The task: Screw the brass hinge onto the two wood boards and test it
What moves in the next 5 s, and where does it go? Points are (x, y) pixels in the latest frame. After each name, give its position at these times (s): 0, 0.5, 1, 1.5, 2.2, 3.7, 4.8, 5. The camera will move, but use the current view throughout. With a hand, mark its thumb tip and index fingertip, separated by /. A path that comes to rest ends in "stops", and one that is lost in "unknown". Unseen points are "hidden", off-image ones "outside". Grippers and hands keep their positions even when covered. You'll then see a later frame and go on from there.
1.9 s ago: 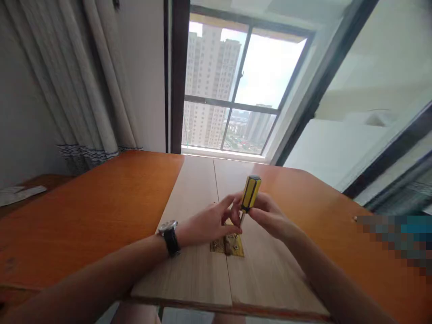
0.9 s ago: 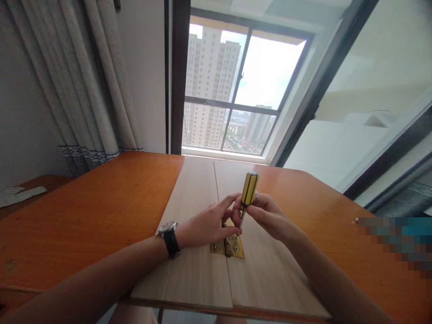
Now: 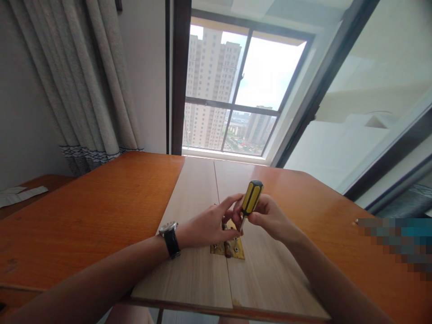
right hand: (249, 220)/(237, 214) (249, 211)/(236, 208) (248, 219)/(239, 210) (246, 214)/(236, 214) (249, 213)/(233, 206) (247, 222)/(240, 214) (251, 208)/(235, 207) (248, 210)/(236, 214)

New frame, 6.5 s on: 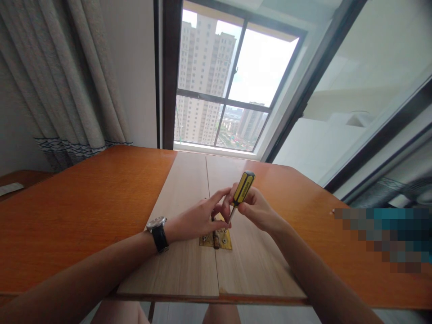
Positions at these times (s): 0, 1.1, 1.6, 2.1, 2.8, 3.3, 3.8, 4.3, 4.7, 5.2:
left hand: (232, 228)/(236, 192) (231, 229)/(237, 197) (230, 210)/(233, 190) (221, 195)/(228, 190) (227, 202)/(229, 199) (232, 227)/(229, 206) (232, 222)/(232, 200) (231, 225)/(235, 199) (231, 232)/(235, 203) (230, 232)/(236, 192)
right hand: (242, 211)/(230, 206) (240, 206)/(226, 206) (239, 215)/(230, 206) (240, 202)/(223, 201) (239, 220)/(234, 209) (238, 207)/(228, 204) (238, 205)/(227, 208) (238, 203)/(224, 192) (236, 204)/(225, 195) (247, 200)/(234, 197)

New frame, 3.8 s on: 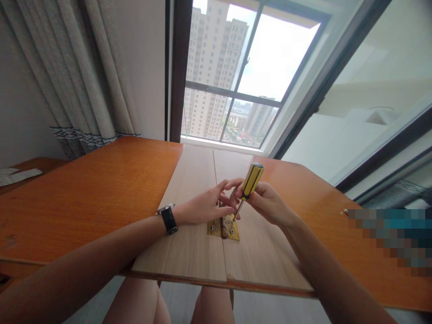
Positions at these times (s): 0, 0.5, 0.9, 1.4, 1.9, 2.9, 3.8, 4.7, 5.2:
left hand: (241, 213)/(242, 192) (241, 216)/(244, 192) (240, 224)/(245, 196) (238, 224)/(245, 185) (238, 223)/(243, 182) (237, 225)/(242, 197) (238, 226)/(242, 198) (237, 224)/(241, 199) (239, 226)/(239, 202)
right hand: (250, 197)/(237, 200) (250, 194)/(235, 184) (248, 196)/(236, 187) (259, 192)/(245, 189) (254, 190)/(242, 171) (256, 189)/(240, 182) (252, 206)/(242, 199) (252, 205)/(238, 203) (253, 211)/(241, 206)

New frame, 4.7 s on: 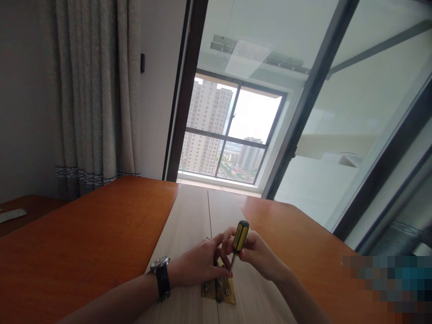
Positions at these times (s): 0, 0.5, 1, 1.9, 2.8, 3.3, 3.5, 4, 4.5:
left hand: (231, 282)/(234, 249) (233, 283)/(232, 253) (233, 282)/(237, 239) (232, 276)/(239, 253) (237, 276)/(239, 240) (235, 275)/(237, 242) (231, 274)/(233, 230) (232, 274)/(234, 229) (233, 274)/(235, 234)
right hand: (241, 257)/(229, 255) (242, 265)/(232, 258) (234, 253)/(220, 256) (237, 253)/(222, 257) (233, 258)/(225, 256) (235, 255)/(225, 259) (237, 256)/(226, 255) (234, 261)/(227, 253) (236, 250)/(224, 257)

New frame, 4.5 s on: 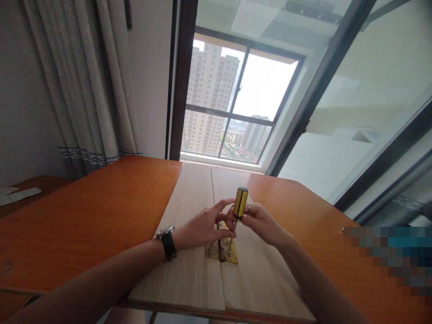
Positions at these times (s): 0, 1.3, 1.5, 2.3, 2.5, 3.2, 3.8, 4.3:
left hand: (237, 240)/(239, 205) (236, 243)/(238, 200) (236, 241)/(237, 199) (236, 244)/(237, 198) (237, 244)/(239, 204) (236, 241)/(238, 202) (238, 244)/(240, 213) (233, 239)/(239, 226)
right hand: (240, 219)/(228, 225) (239, 224)/(229, 221) (236, 220)/(227, 217) (240, 217)/(223, 224) (240, 220)/(228, 227) (243, 220)/(226, 222) (241, 233)/(234, 227) (243, 227)/(232, 229)

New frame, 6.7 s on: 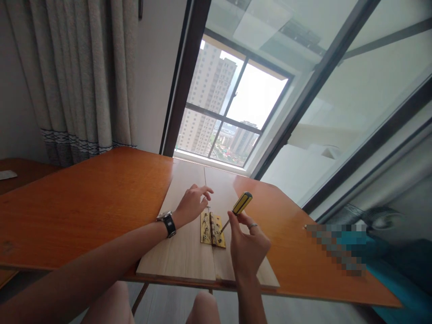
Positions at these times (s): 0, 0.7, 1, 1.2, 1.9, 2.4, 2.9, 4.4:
yellow and black screwdriver: (238, 209) (244, 214) (240, 212) (239, 209) (258, 188) (236, 189) (242, 189) (242, 189)
small metal screw: hidden hidden hidden hidden (210, 211) (217, 213) (223, 207) (220, 223)
left hand: (205, 199)/(215, 195) (203, 203)/(212, 202) (205, 207)/(212, 206) (208, 209)/(212, 209) (208, 208)/(211, 212) (217, 209)/(218, 215) (222, 210)/(222, 211) (220, 224)/(220, 224)
right hand: (232, 212)/(235, 214) (236, 221)/(232, 220) (232, 219)/(230, 216) (232, 214)/(235, 216) (250, 188)/(251, 191) (235, 187)/(232, 190) (241, 188)/(237, 188) (243, 189)/(237, 187)

